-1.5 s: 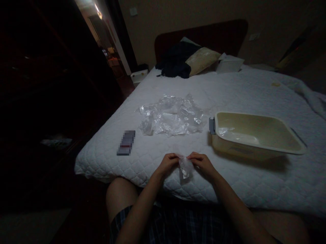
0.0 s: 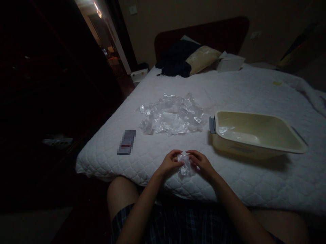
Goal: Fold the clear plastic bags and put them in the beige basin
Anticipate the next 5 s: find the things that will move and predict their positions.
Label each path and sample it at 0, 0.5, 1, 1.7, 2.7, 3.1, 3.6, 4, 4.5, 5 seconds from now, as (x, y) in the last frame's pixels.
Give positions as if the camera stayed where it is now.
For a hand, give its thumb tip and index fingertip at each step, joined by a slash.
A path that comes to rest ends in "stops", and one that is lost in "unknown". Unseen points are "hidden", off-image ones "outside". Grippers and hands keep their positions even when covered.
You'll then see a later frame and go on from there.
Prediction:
small folded clear plastic bag: (185, 165) (187, 160) (184, 154) (181, 154) (181, 156) (183, 157) (213, 139) (231, 120) (222, 126) (225, 131)
left hand: (184, 164)/(182, 153) (180, 157)/(180, 154) (168, 148)/(176, 150) (178, 153)/(178, 151) (181, 156)/(182, 155) (181, 158)/(180, 154) (179, 154)/(178, 153) (182, 140)/(183, 140) stops
right hand: (190, 156)/(186, 153) (192, 153)/(192, 153) (191, 148)/(190, 146) (191, 150)/(191, 149) (187, 151)/(185, 150) (186, 153)/(185, 153) (219, 137)/(217, 136) (236, 116)/(235, 116) (224, 125)/(227, 123) (223, 126)/(226, 121)

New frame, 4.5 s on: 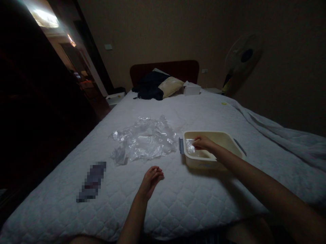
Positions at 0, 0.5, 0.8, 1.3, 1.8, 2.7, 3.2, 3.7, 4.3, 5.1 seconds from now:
clear plastic bag with handles: hidden hidden hidden hidden hidden (146, 154) (154, 179) (155, 181) (149, 193) (154, 191)
left hand: (157, 169)/(158, 168) (157, 169)/(158, 168) (157, 169)/(158, 168) (156, 169)/(158, 168) (156, 170)/(157, 169) (152, 168)/(156, 169) (142, 167)/(151, 165) (146, 172)/(149, 171) (138, 199)/(145, 200) (149, 164)/(149, 168)
right hand: (191, 145)/(194, 142) (192, 145)/(193, 140) (188, 151)/(188, 149) (189, 153)/(188, 151) (171, 138)/(168, 134) (151, 147)/(151, 148) (162, 167)/(163, 169) (173, 162)/(167, 163) (165, 170)/(165, 166) (164, 171)/(164, 167)

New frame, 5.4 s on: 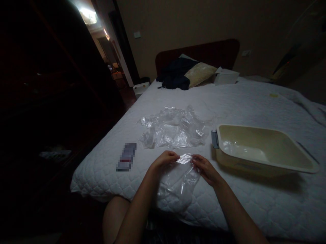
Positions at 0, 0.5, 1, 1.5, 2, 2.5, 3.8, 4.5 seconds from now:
clear plastic bag with handles: (178, 182) (180, 178) (184, 175) (184, 175) (188, 177) stops
left hand: (180, 156)/(179, 160) (172, 149)/(171, 154) (175, 154)/(173, 160) (171, 155)/(170, 151) (182, 173)/(181, 159) (176, 166)/(176, 156) (206, 188)/(203, 171) (202, 185)/(198, 172)
right hand: (194, 160)/(192, 157) (197, 155)/(197, 157) (201, 155)/(201, 162) (198, 160)/(194, 155) (194, 172)/(192, 159) (210, 165)/(206, 162) (202, 162)/(202, 165) (204, 159)/(200, 160)

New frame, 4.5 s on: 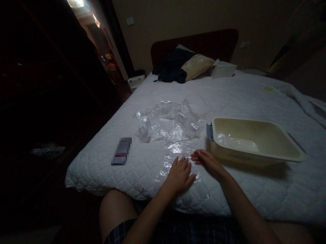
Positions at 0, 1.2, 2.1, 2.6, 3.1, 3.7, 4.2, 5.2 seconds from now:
left hand: (196, 176)/(193, 164) (158, 173)/(161, 167) (153, 184)/(156, 179) (152, 183)/(155, 178) (159, 174)/(164, 168) (154, 168)/(156, 164) (158, 171)/(162, 164) (170, 168)/(168, 162)
right hand: (198, 152)/(195, 153) (207, 152)/(204, 151) (156, 194)/(154, 192) (157, 189)/(155, 190) (172, 170)/(170, 170) (158, 192)/(158, 193) (169, 172)/(167, 172) (181, 168)/(180, 162)

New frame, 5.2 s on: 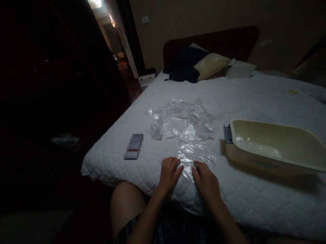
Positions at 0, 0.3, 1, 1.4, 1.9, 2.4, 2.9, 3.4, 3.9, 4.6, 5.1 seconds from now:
clear plastic bag with handles: (195, 164) (195, 164) (196, 166) (196, 168) (196, 171) (197, 172) (195, 168) (195, 170) (196, 175) stops
left hand: (183, 167)/(181, 161) (182, 172)/(182, 168) (183, 186)/(188, 177) (178, 183)/(178, 187) (184, 188)/(182, 195) (175, 161)/(174, 166) (180, 151)/(178, 155) (181, 156)/(180, 153) (180, 157)/(179, 156) (172, 151)/(174, 150) (188, 172)/(190, 162)
right hand: (195, 169)/(194, 162) (196, 168)/(195, 162) (195, 165)/(193, 162) (219, 175)/(216, 174) (217, 190)/(221, 197) (221, 165)/(220, 166) (208, 151)/(208, 152) (210, 157)/(209, 154) (211, 158)/(211, 157) (216, 153)/(214, 152) (205, 149)/(199, 151)

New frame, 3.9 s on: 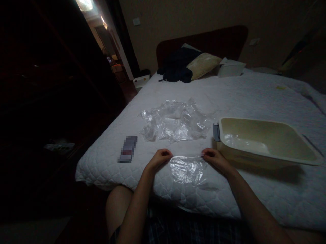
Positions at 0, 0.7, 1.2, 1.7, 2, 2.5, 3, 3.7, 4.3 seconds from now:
clear plastic bag with handles: (188, 174) (187, 173) (187, 173) (188, 172) (186, 171) (185, 171) (186, 164) (189, 167) (189, 171)
left hand: (172, 157)/(172, 156) (164, 152)/(167, 150) (180, 171)/(182, 161) (177, 167)/(179, 159) unknown
right hand: (203, 156)/(203, 156) (206, 151)/(205, 150) (197, 148)/(191, 150) (209, 151)/(207, 150) (210, 149)/(208, 148) (198, 158)/(199, 154) (198, 148)/(200, 149) (201, 150)/(202, 150) (208, 165)/(205, 165)

